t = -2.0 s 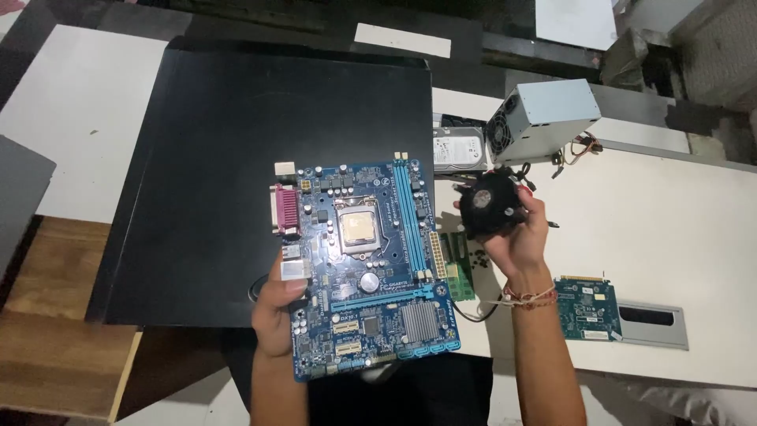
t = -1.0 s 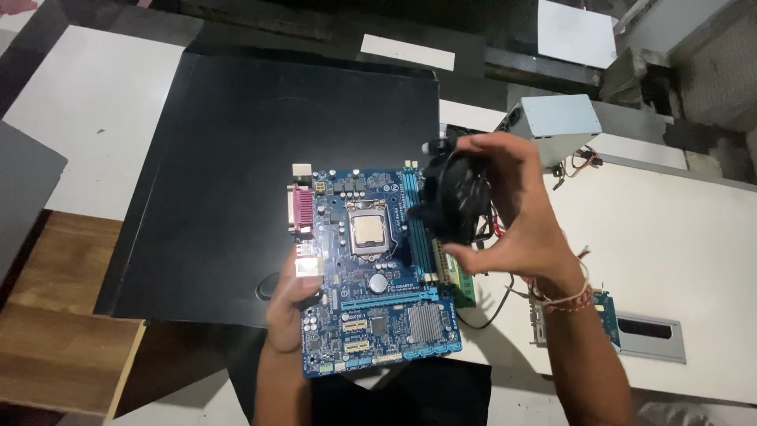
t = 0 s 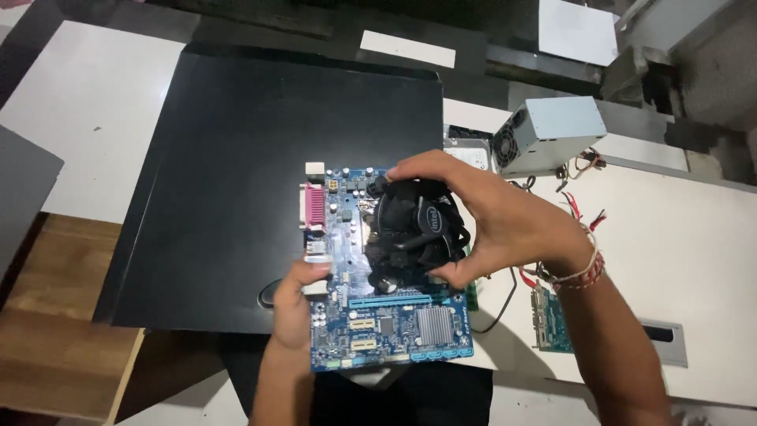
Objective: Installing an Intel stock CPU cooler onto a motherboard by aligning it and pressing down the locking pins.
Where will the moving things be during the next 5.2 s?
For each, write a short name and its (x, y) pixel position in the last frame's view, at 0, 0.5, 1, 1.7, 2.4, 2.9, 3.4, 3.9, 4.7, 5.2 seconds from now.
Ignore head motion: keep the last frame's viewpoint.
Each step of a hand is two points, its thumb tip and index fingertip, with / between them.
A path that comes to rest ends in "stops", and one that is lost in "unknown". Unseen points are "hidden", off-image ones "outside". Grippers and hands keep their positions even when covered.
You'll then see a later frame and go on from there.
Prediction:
black Intel CPU cooler: (418, 228) (402, 229) (403, 217) (383, 222) (382, 223) (385, 222) (384, 223) (385, 221) (394, 215) (383, 227)
left hand: (326, 265)/(361, 240) (331, 273)/(349, 226) (332, 273)/(344, 230) (329, 272)/(340, 231) (327, 269)/(344, 233) (330, 273)/(339, 222) (332, 273)/(343, 226) (328, 269)/(340, 222) (329, 270)/(345, 220) (330, 272)/(346, 228)
right hand: (434, 277)/(397, 179) (420, 277)/(375, 188) (381, 262)/(398, 164) (345, 252)/(388, 176) (410, 262)/(415, 244) (418, 258)/(411, 260) (421, 279)/(405, 277) (340, 286)/(406, 173) (410, 263)/(387, 167) (405, 273)/(364, 193)

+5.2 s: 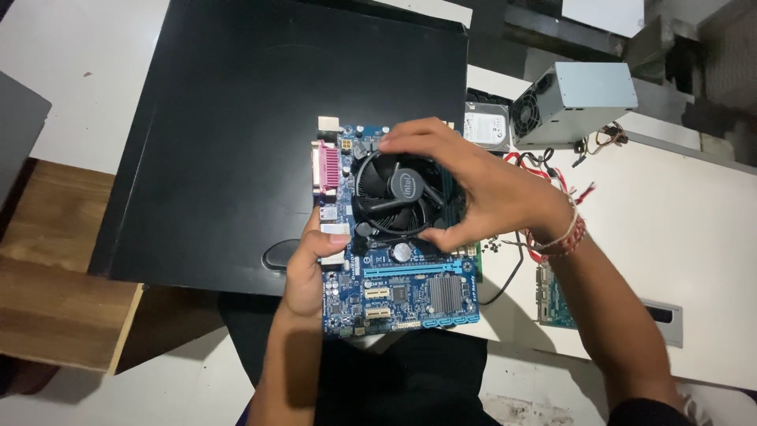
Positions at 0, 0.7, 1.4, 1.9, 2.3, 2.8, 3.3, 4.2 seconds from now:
black Intel CPU cooler: (402, 191) (401, 188) (402, 196) (402, 196) (401, 197) (405, 194) (486, 142) (498, 134)
right hand: (422, 241)/(383, 153) (451, 200)/(457, 189) (484, 170)/(481, 155) (464, 128)/(491, 91) (387, 272)/(393, 142) (389, 249)/(382, 148) (506, 182)/(463, 89) (546, 146)/(478, 86)

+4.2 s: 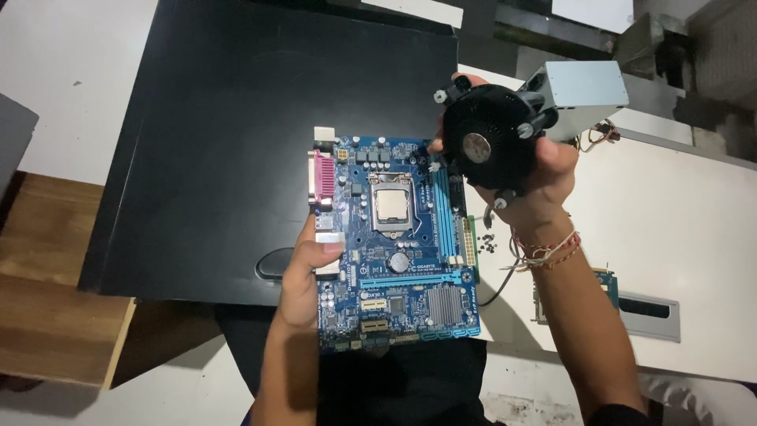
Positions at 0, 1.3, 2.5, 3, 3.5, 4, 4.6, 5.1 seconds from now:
black Intel CPU cooler: (491, 137) (413, 193) (388, 198) (387, 199) (389, 197) (388, 197) (389, 197) (382, 199)
left hand: (335, 242)/(356, 198) (339, 245)/(350, 189) (340, 245)/(346, 182) (331, 245)/(348, 190) (329, 246)/(348, 207) (329, 248)/(344, 200) (333, 235)/(340, 188) (331, 238)/(332, 170)
right hand: (538, 149)/(469, 90) (410, 237)/(380, 144) (372, 253)/(354, 152) (364, 253)/(349, 154) (564, 214)/(492, 167) (467, 170)/(474, 143) (431, 153)/(430, 141) (419, 153)/(417, 156)

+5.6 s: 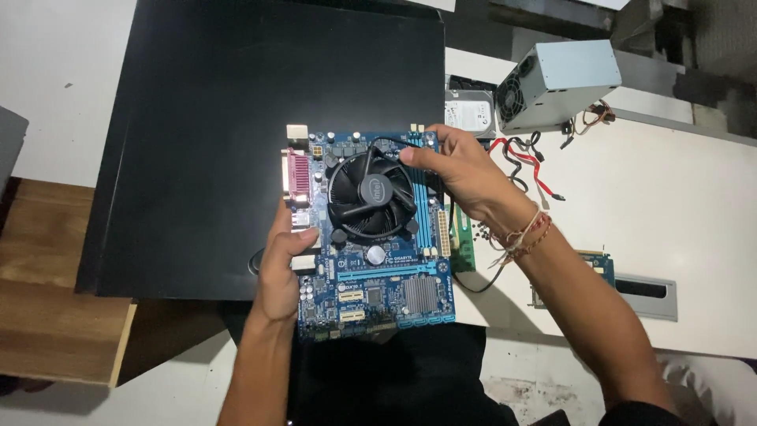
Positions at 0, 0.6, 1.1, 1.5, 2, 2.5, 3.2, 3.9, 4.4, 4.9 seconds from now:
left hand: (317, 234)/(314, 171) (309, 226)/(304, 168) (298, 234)/(295, 189) (300, 236)/(293, 183) (319, 234)/(309, 169) (313, 227)/(302, 173) (306, 226)/(290, 171) (299, 235)/(284, 180) (298, 229)/(290, 181) (315, 231)/(307, 168)
right hand: (407, 148)/(414, 146) (436, 144)/(449, 129) (406, 159)/(405, 148) (407, 164)/(402, 150) (409, 159)/(397, 155) (430, 194)/(464, 139) (416, 216)/(420, 187) (404, 216)/(414, 211) (409, 217)/(409, 207) (407, 224)/(405, 210)

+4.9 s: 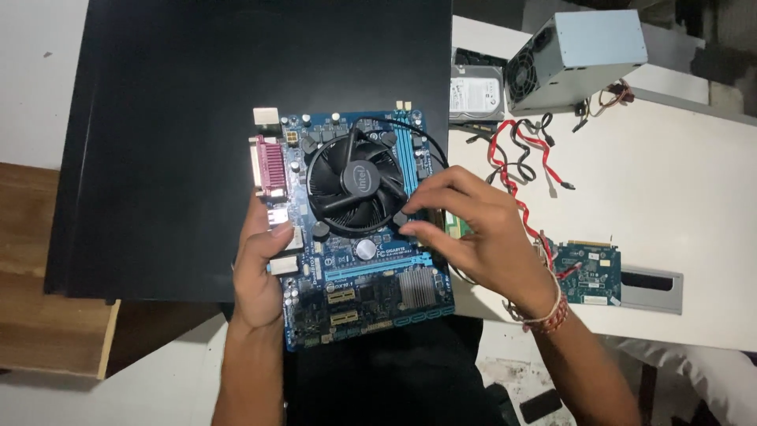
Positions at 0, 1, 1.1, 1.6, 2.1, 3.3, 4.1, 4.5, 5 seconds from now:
left hand: (301, 233)/(292, 160) (288, 232)/(280, 156) (290, 232)/(278, 160) (286, 239)/(278, 164) (283, 228)/(298, 164) (282, 223)/(306, 170) (289, 191)/(300, 161) (287, 209)/(303, 155) (283, 227)/(301, 165)
right hand: (405, 226)/(403, 209) (386, 230)/(408, 225) (394, 229)/(405, 205) (390, 223)/(399, 220) (346, 248)/(343, 229) (313, 229)/(305, 224) (312, 225)/(310, 224) (308, 237)/(309, 227) (307, 221)/(318, 227)

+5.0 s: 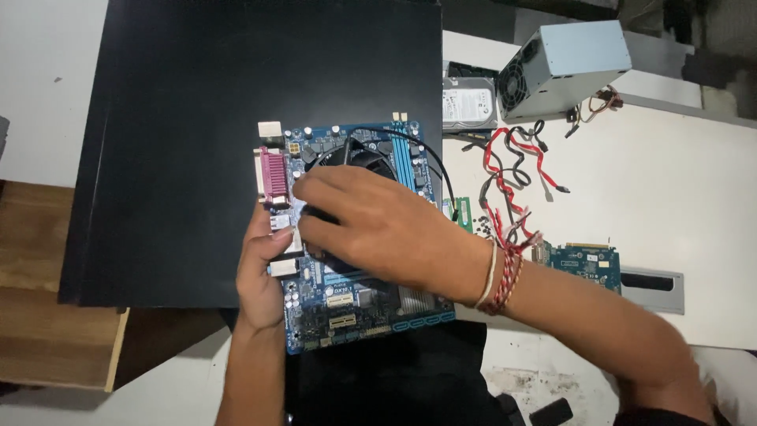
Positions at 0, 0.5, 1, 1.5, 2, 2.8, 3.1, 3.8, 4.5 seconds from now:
blue motherboard: (357, 233) (360, 244) (361, 248) (362, 248) (359, 240) (358, 246) (358, 248) (354, 241) (360, 248)
black Intel CPU cooler: (354, 191) (359, 204) (360, 203) (359, 203) (358, 199) (355, 205) (353, 205) (352, 199) (362, 208)
left hand: (286, 230)/(302, 173) (293, 236)/(303, 176) (291, 240)/(301, 172) (290, 243)/(305, 186) (289, 242)/(298, 171) (290, 250)/(293, 175) (286, 251)/(288, 178) (283, 250)/(282, 176) (305, 272)/(297, 181)
right hand: (308, 224)/(319, 228) (348, 146)/(323, 138) (336, 165)/(334, 167) (340, 165)/(344, 169) (309, 172)/(318, 164) (302, 170)/(326, 158) (298, 167)/(326, 158) (462, 191)/(456, 156) (454, 191)/(442, 151)

